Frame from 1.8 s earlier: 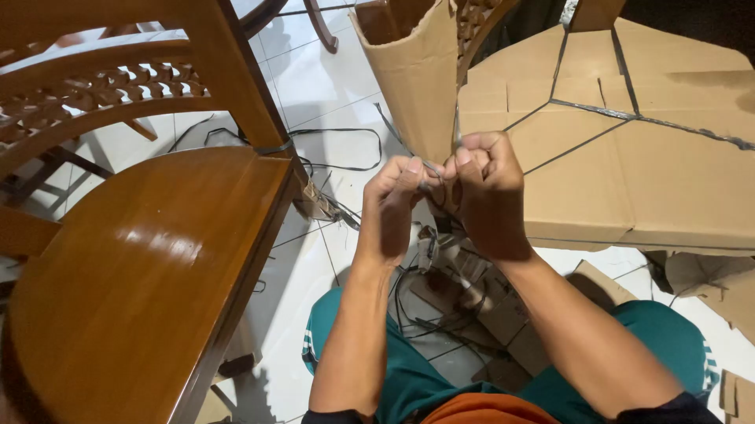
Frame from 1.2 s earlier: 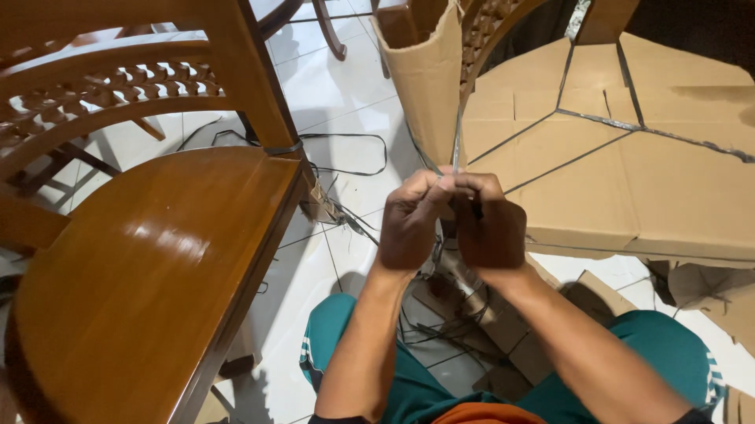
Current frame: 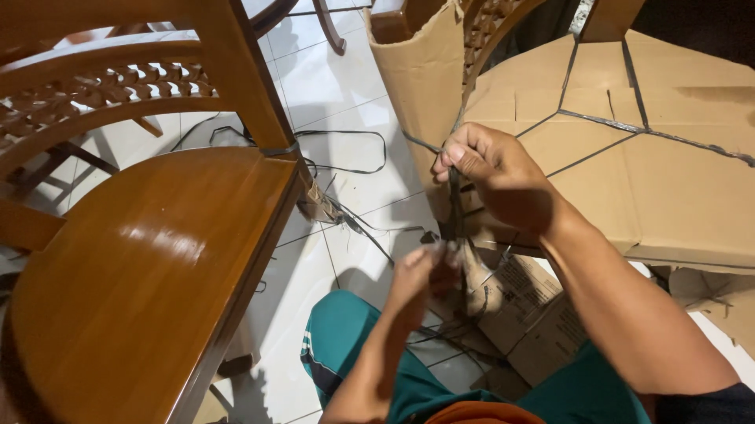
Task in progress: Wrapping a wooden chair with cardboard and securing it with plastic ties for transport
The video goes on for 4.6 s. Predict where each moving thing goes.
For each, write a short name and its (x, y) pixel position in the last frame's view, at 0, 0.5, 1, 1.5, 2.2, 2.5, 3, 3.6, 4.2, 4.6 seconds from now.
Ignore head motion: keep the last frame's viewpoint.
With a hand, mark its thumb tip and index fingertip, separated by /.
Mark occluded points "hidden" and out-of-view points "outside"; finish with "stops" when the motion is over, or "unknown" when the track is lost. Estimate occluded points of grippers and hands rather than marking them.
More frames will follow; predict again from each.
grey plastic tie: (451, 177) (446, 174) (442, 168) (444, 170) (437, 165) (438, 159) (430, 151) (457, 157) (436, 136) (428, 98)
left hand: (441, 258)/(451, 258) (457, 179)/(447, 173) (429, 172)/(438, 172) (427, 151)/(435, 169) (428, 155)/(436, 168) (427, 153)/(431, 154) (427, 161)/(417, 151) (432, 159)/(416, 142) (391, 144)/(398, 131) (365, 122)/(382, 129)
right hand: (445, 143)/(440, 160) (443, 156)/(441, 173) (460, 177)/(459, 183) (470, 172)/(460, 146) (441, 159)/(451, 153) (452, 163)/(463, 152) (437, 149)/(444, 159) (536, 78)/(541, 81) (489, 123)/(478, 124) (490, 53)/(489, 68)

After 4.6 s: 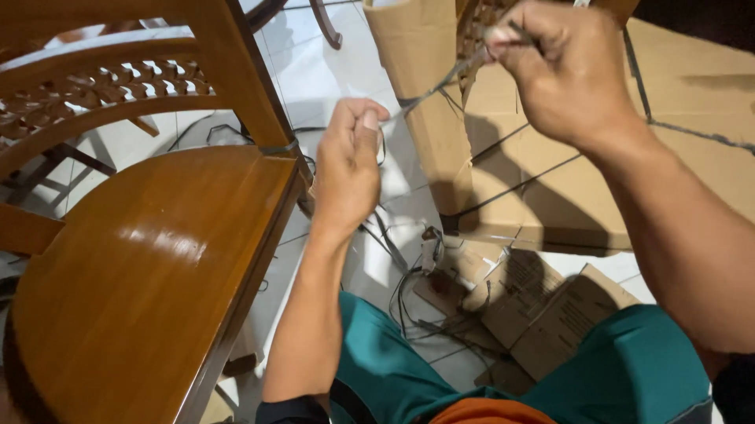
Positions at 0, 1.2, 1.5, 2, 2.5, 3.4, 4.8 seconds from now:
grey plastic tie: (434, 90) (443, 104) (441, 102) (435, 106) (427, 111) (413, 112) (412, 116)
left hand: (370, 115)/(386, 122) (410, 118)/(413, 112) (409, 118)/(411, 112) (414, 115)/(415, 114) (405, 131)/(409, 129) (406, 128)/(411, 121) (409, 135)/(386, 116)
right hand: (497, 42)/(497, 57) (510, 158)/(497, 141) (575, 79)/(617, 1) (471, 100)/(449, 124) (445, 145)/(427, 113) (447, 151)/(412, 108) (431, 130)/(423, 118)

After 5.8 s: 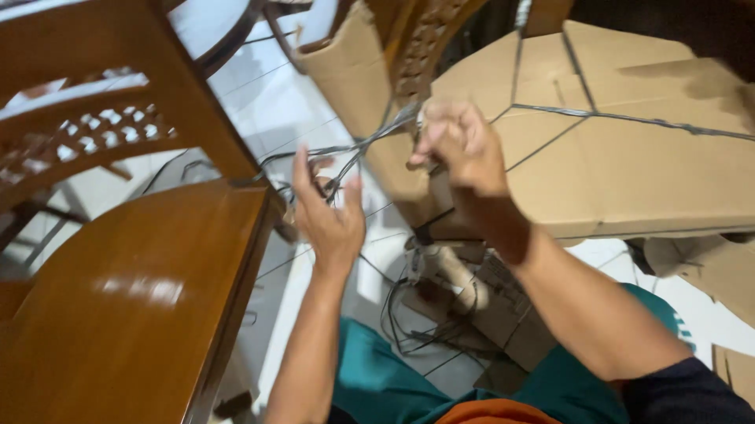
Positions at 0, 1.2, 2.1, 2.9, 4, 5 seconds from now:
grey plastic tie: (366, 144) (382, 130) stops
large flapped cardboard sheet: (735, 375) (735, 375) (735, 375) outside outside hidden
left hand: (354, 178)/(302, 149) (437, 214)/(401, 198) (433, 248)/(425, 232) (408, 249)/(383, 270) (427, 245)/(401, 269) (698, 272)/(720, 347)
right hand: (430, 126)/(432, 115) (581, 202)/(579, 183) (652, 372)/(655, 366) outside outside outside

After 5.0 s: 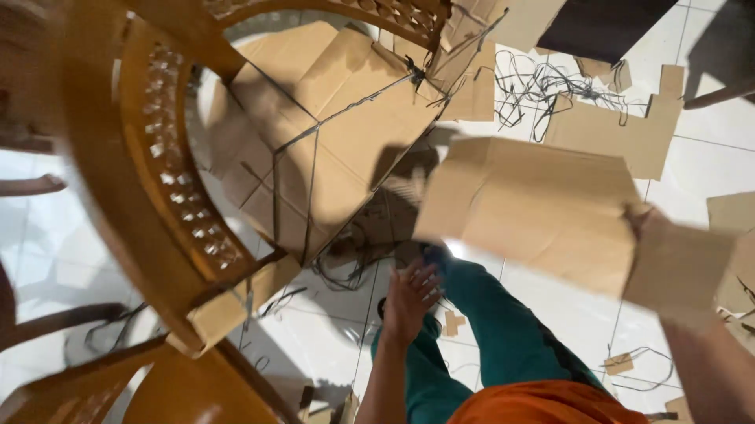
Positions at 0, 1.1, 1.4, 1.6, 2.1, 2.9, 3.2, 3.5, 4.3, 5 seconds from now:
large flapped cardboard sheet: (543, 212) outside (460, 400) (325, 330) (123, 341) (59, 177) (32, 173) (7, 163) (13, 164) (38, 139)
left hand: (391, 271)/(421, 260) outside/(438, 371) (422, 358)/(406, 301) (336, 354)/(335, 316) (111, 379)/(80, 286) (138, 229)/(81, 213) (139, 232)/(82, 218) (123, 223)/(70, 222) (119, 218)/(80, 219) (109, 197)/(53, 189)
right hand: (638, 227)/(631, 215) (561, 308)/(548, 314) (435, 232)/(415, 203) (419, 158)/(402, 102) (279, 265)/(310, 215) (166, 155)/(199, 113) (114, 85)/(130, 85) (81, 27)/(87, 30) (76, 70)/(46, 66) (72, 8)/outside

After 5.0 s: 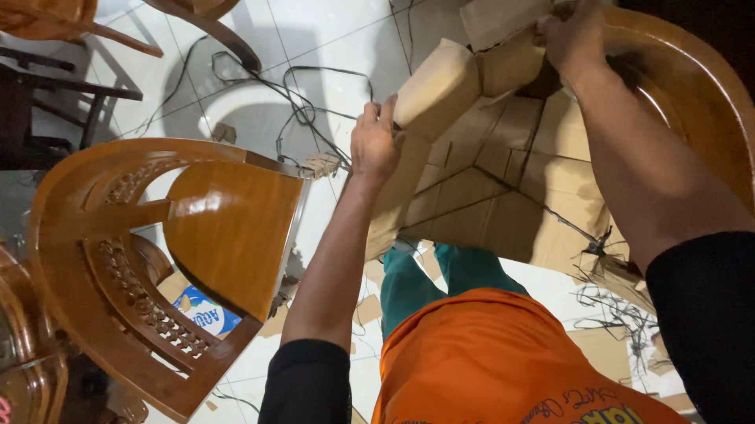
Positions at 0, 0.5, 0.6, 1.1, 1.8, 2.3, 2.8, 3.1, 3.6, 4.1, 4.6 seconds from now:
large flapped cardboard sheet: (436, 97) (439, 98) (440, 97) (468, 87) (473, 79) (471, 77) (468, 75) (472, 80) (474, 79) (474, 64) (474, 64)
left hand: (405, 133)/(391, 95) (408, 130)/(376, 87) (398, 154)/(363, 110) (388, 174)/(369, 147) (389, 171)/(373, 162) (393, 163)/(374, 165) (395, 164)/(371, 157) (402, 166)/(363, 133) (409, 171)/(371, 129) (409, 256)/(389, 234) (372, 323)/(363, 319)
right hand: (542, 17)/(548, 9) (425, 126)/(411, 79) (433, 120)/(415, 77) (509, 70)/(508, 54) (534, 44)/outside (531, 47)/(554, 6) (528, 68)/outside (538, 56)/outside (545, 135)/(591, 96) (499, 230)/(503, 203) (483, 234)/(493, 217)

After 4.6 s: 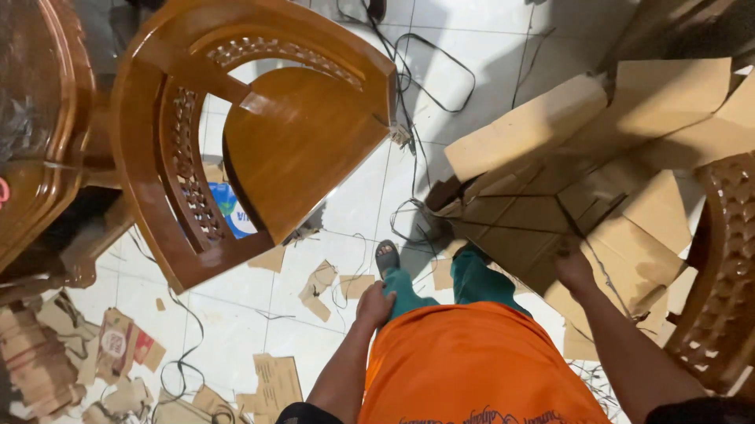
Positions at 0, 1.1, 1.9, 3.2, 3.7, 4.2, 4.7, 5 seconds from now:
pink-handled scissors: (4, 191) (4, 191) (4, 191) (4, 191) outside outside outside outside
left hand: (396, 292)/(386, 285) (338, 387)/(338, 391) (230, 380)/(237, 376) (89, 349)/(101, 342) (5, 283)/(22, 277) outside outside outside
right hand: (552, 257)/(562, 247) (398, 302)/(407, 287) (367, 328)/(382, 317) outside outside outside outside outside

